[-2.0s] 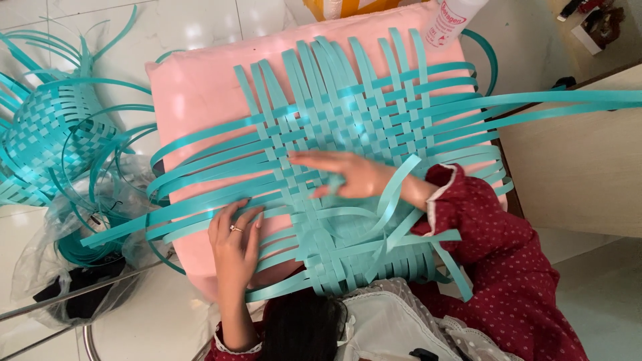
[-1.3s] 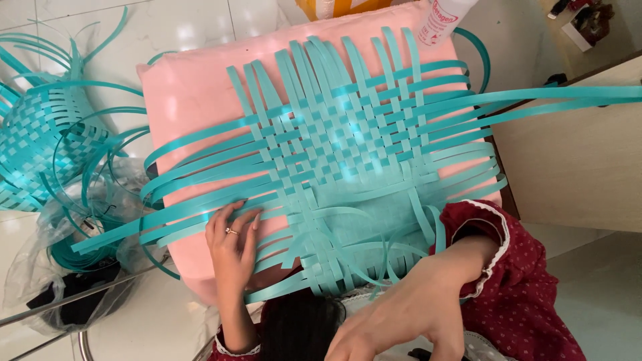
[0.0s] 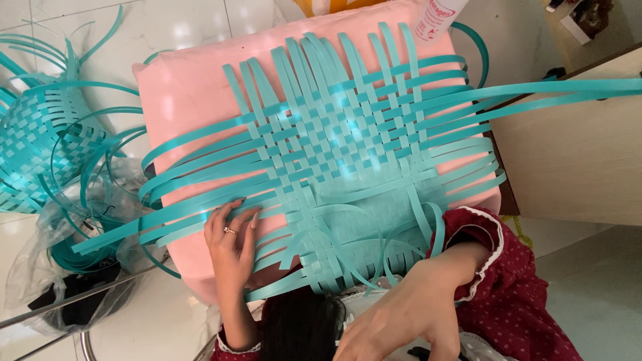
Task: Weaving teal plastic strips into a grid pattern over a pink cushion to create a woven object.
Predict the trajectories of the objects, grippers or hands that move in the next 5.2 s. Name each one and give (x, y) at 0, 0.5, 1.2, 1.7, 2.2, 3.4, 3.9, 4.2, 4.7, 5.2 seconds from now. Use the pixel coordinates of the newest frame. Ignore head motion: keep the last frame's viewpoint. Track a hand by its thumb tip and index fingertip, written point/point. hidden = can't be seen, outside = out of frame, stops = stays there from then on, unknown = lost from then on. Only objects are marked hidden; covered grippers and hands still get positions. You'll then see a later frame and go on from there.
left hand: (253, 221)/(257, 211) (253, 221)/(258, 211) (250, 220)/(255, 213) (259, 218)/(261, 213) (255, 213)/(254, 209) (232, 220)/(232, 210) (238, 217)/(235, 208) stops
right hand: (405, 349)/outside (427, 337)/(397, 330) (455, 136)/(457, 133) (464, 149)/(467, 142) (466, 137)/(467, 132) (453, 133)/(458, 131) (454, 131)/(459, 129) (458, 130)/(461, 128) (433, 166)/(434, 152) (403, 199)/(398, 183)

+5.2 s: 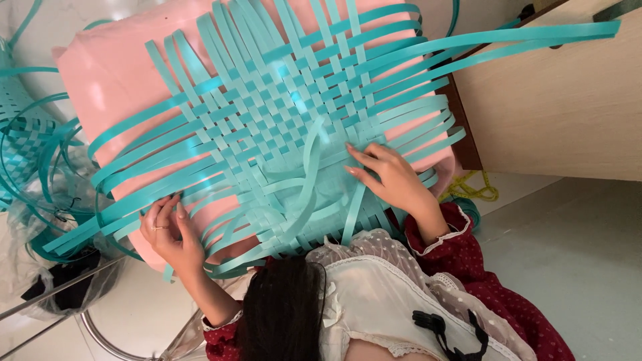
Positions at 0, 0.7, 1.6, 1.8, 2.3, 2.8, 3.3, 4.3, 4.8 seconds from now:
left hand: (183, 205)/(178, 197) (184, 205)/(181, 198) (184, 209)/(174, 197) (188, 213)/(165, 196) (186, 201)/(167, 200) (192, 203)/(181, 193) (201, 196)/(190, 188) (213, 192)/(207, 189) (149, 219)/(139, 225)
right hand: (350, 171)/(346, 154) (348, 165)/(374, 118) (347, 161)/(361, 125) (356, 148)/(360, 111) (234, 175)/(225, 162) (244, 186)/(229, 169) stops

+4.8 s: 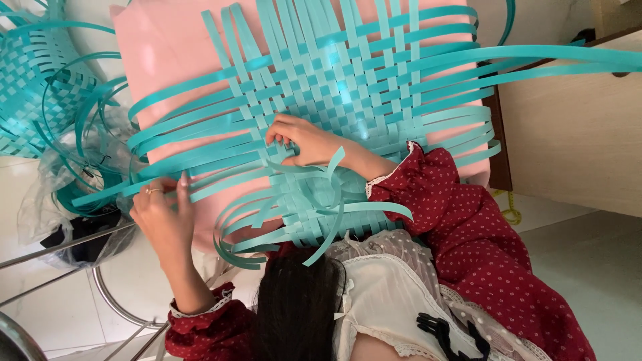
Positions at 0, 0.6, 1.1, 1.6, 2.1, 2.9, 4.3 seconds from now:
left hand: (187, 181)/(177, 186) (253, 168)/(248, 138) (228, 173)/(225, 166) (199, 166)/(197, 153) (244, 196)/(239, 193) (233, 193)/(235, 166) (241, 181)/(224, 161)
right hand: (283, 163)/(272, 144) (273, 150)/(271, 146) (266, 136)/(267, 134) (270, 134)/(266, 134) (269, 128)/(267, 133) stops

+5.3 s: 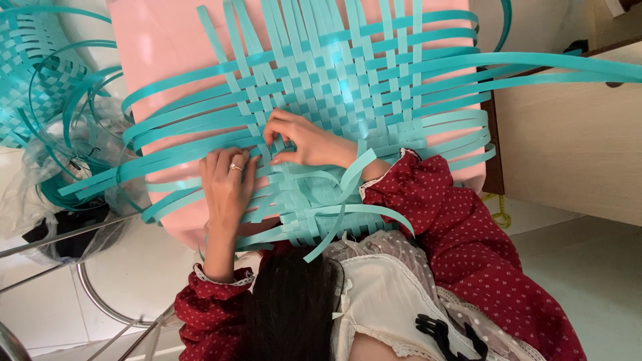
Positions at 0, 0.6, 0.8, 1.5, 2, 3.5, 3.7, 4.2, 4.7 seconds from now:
long dark teal plastic strip: (235, 145) (239, 143) (241, 142) (240, 142) (243, 139) (256, 136) (253, 138) (252, 140) (259, 141)
left hand: (256, 155)/(246, 159) (255, 153)/(245, 157) (254, 154)/(238, 138) (257, 156)/(255, 144) (254, 153)/(258, 140) (240, 152)/(251, 137) (238, 153)/(253, 137) (233, 160)/(251, 137) (238, 161)/(251, 137)
right hand: (272, 164)/(270, 146) (272, 148)/(258, 143) (275, 146)/(250, 137) (278, 143)/(244, 132) (268, 147)/(257, 135) (269, 128)/(267, 138) (264, 143)/(266, 147) (270, 147)/(271, 148) (293, 112)/(271, 97)

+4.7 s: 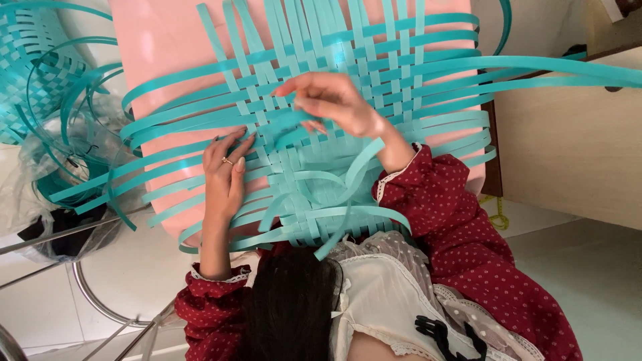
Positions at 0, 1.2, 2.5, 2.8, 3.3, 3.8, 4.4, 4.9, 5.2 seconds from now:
long dark teal plastic strip: (263, 138) (223, 153) (328, 126) stops
left hand: (241, 158)/(253, 135) (176, 169)/(108, 180) (275, 176)/(263, 150) (265, 171)/(250, 142) (272, 177)/(256, 144) (258, 175)/(255, 158) stops
right hand: (297, 110)/(276, 94) (262, 114)/(241, 106) (445, 113)/(448, 83) (441, 111)/(446, 82) (446, 109)/(467, 78) (449, 108)/(476, 77) (455, 108)/(477, 79) (442, 121)/(439, 98) (447, 121)/(450, 93)

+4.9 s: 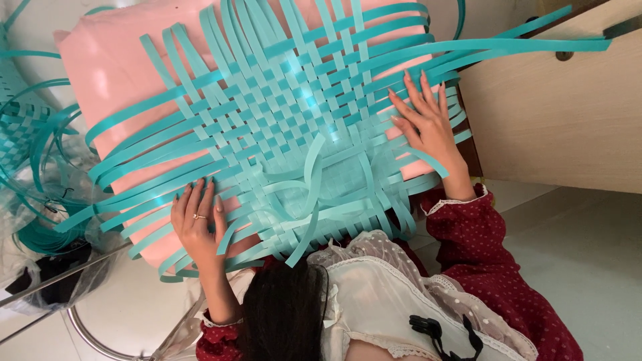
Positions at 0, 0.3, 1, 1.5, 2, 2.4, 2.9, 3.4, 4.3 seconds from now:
left hand: (218, 200)/(212, 185) (218, 201)/(213, 186) (217, 173)/(181, 148) (219, 180)/(203, 155) (230, 196)/(220, 171) (229, 196)/(223, 174) (228, 196)/(222, 176) (216, 201)/(199, 176) (227, 162)/(208, 131)
right hand: (393, 117)/(385, 96) (396, 117)/(394, 89) (379, 117)/(377, 86) (379, 115)/(377, 86) (379, 114)/(377, 85) (381, 117)/(379, 95) (380, 116)/(379, 100) (390, 108)/(394, 85) (329, 112)/(319, 82)

